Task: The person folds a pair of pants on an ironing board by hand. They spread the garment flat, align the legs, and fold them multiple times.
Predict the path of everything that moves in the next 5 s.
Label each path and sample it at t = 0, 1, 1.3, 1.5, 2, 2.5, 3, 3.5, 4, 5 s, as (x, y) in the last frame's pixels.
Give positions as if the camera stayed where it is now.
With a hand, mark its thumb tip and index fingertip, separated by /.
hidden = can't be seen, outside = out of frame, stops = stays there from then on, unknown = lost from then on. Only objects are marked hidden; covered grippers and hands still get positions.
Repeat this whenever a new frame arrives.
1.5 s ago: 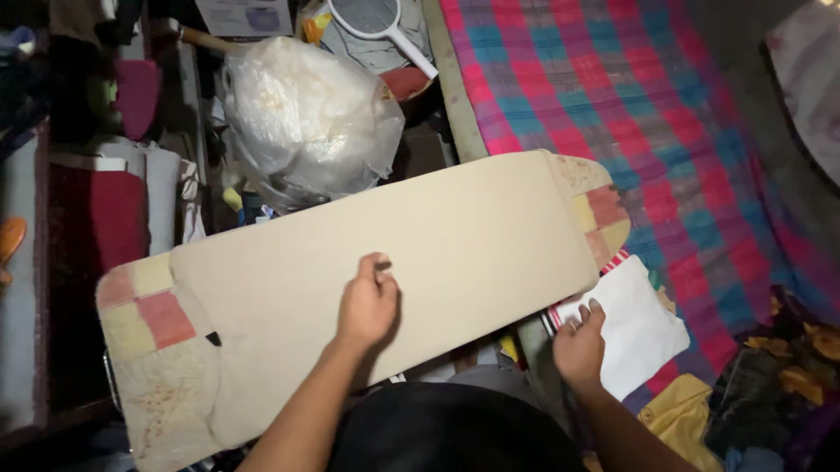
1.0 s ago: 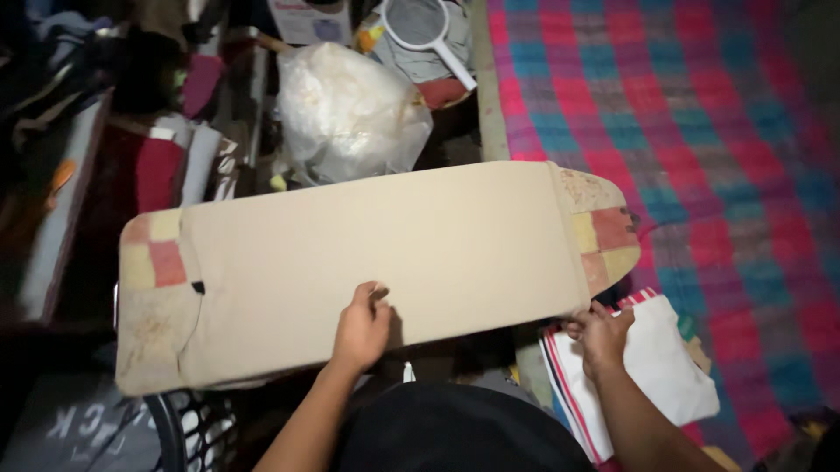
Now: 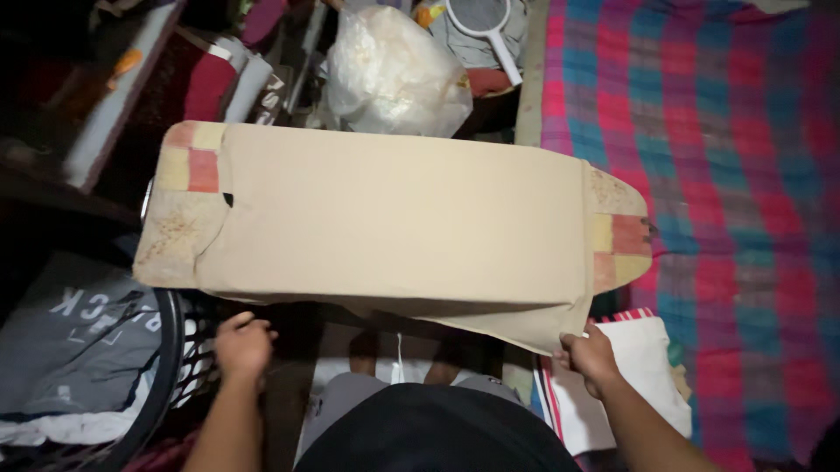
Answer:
beige T-shirt: (404, 223) (394, 224) (393, 226) (390, 224) (389, 225) (388, 226) (389, 226) (393, 227) (389, 232) (394, 217)
left hand: (258, 324)/(252, 313) (229, 301)/(226, 293) (235, 304)/(228, 293) (240, 307)/(233, 296) (254, 320)/(251, 304) (265, 326)/(256, 314) (267, 325)/(263, 322) (254, 338)/(251, 335) (231, 345)/(209, 332) (222, 257)/(197, 244)
right hand: (563, 336)/(565, 329) (551, 350)/(560, 338) (555, 352)/(571, 340) (557, 353)/(580, 339) (558, 358)/(582, 344) (560, 358)/(583, 345) (564, 360)/(588, 344) (574, 359)/(598, 342) (586, 357)/(610, 339) (616, 273)/(642, 259)

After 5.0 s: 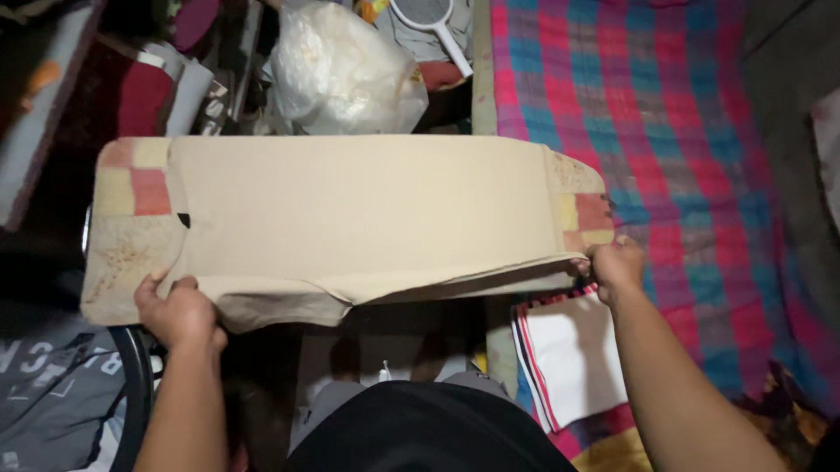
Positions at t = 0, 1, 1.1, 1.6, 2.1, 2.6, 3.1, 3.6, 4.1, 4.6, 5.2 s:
beige T-shirt: (367, 220) (376, 217) (377, 218) (385, 215) (377, 221) (378, 219) (389, 216) (400, 204) (397, 201) stops
left hand: (193, 282)/(163, 272) (267, 312)/(271, 309) (268, 313)/(272, 311) (248, 296)/(222, 294) (250, 209)/(215, 206) (328, 257)/(328, 247) (424, 273)/(428, 267) (442, 259)/(439, 227) (409, 228)/(413, 205) (409, 221)/(417, 189) (375, 224)/(374, 189)
right hand: (589, 251)/(611, 235) (519, 267)/(519, 242) (516, 268)/(519, 241) (517, 268)/(524, 235) (513, 269)/(521, 233) (516, 272)/(523, 236) (513, 272)/(519, 235) (533, 260)/(533, 229) (561, 225)/(556, 205) stops

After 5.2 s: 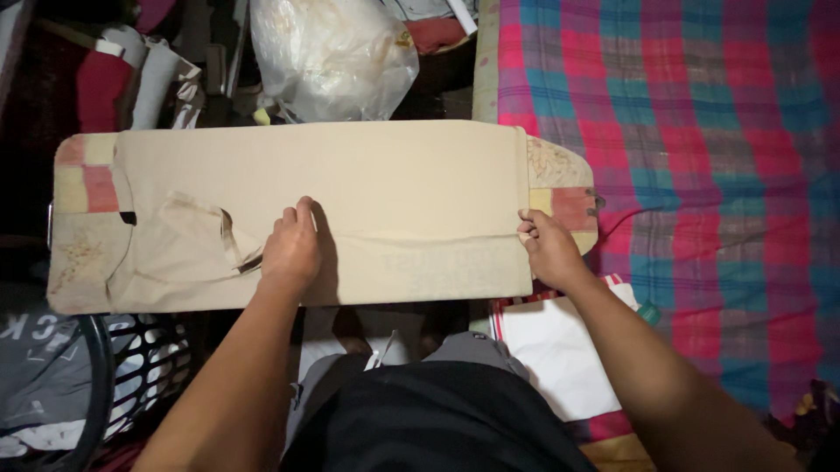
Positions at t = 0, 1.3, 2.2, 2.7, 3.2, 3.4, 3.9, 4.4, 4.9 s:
beige T-shirt: (324, 214) (337, 215) (343, 217) (331, 221) (260, 224) (233, 222) (244, 216) stops
left hand: (305, 239)/(304, 201) (393, 290)/(403, 254) (369, 303)/(374, 267) (284, 332)/(277, 298) (148, 329)/(143, 307) (99, 308)/(92, 294) (121, 289)/(107, 260) (120, 281)/(118, 258) (110, 282)/(120, 274)
right hand: (524, 236)/(522, 215) (465, 268)/(450, 236) (470, 272)/(469, 237) (498, 274)/(504, 240) (331, 297)/(337, 262) (254, 299)/(255, 261) (261, 302)/(252, 267) (256, 302)/(260, 270) (249, 301)/(258, 270)

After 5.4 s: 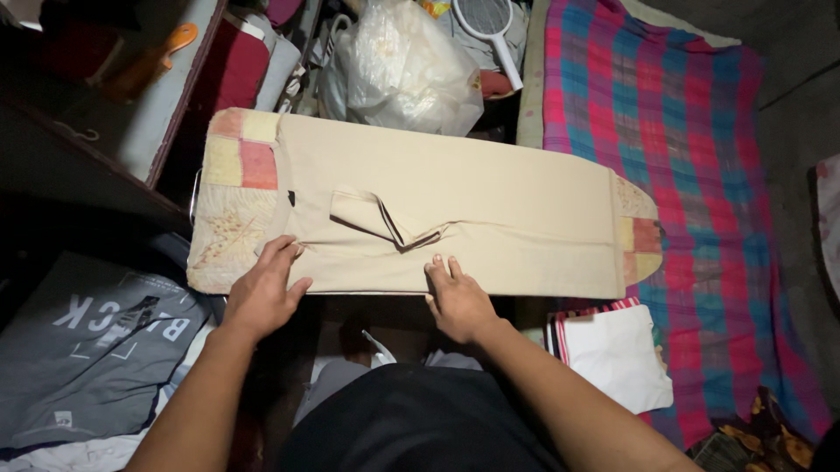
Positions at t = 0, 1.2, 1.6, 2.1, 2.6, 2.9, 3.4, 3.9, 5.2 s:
beige T-shirt: (446, 214) (447, 219) (445, 221) (450, 216) (450, 217) (448, 218) (444, 221) (449, 228) (494, 227)
left hand: (306, 282)/(295, 249) (284, 288)/(292, 249) (287, 276)/(289, 253) (407, 283)/(404, 273) (315, 269)/(306, 268) (283, 270)/(278, 260) (373, 281)/(372, 272) (283, 275)/(279, 262) (490, 301)/(490, 278)
right hand: (430, 298)/(431, 266) (436, 299)/(429, 268) (443, 301)/(429, 269) (444, 298)/(429, 272) (445, 298)/(429, 274) (441, 298)/(425, 273) (436, 290)/(426, 270) (445, 290)/(432, 264) (630, 279)/(637, 250)

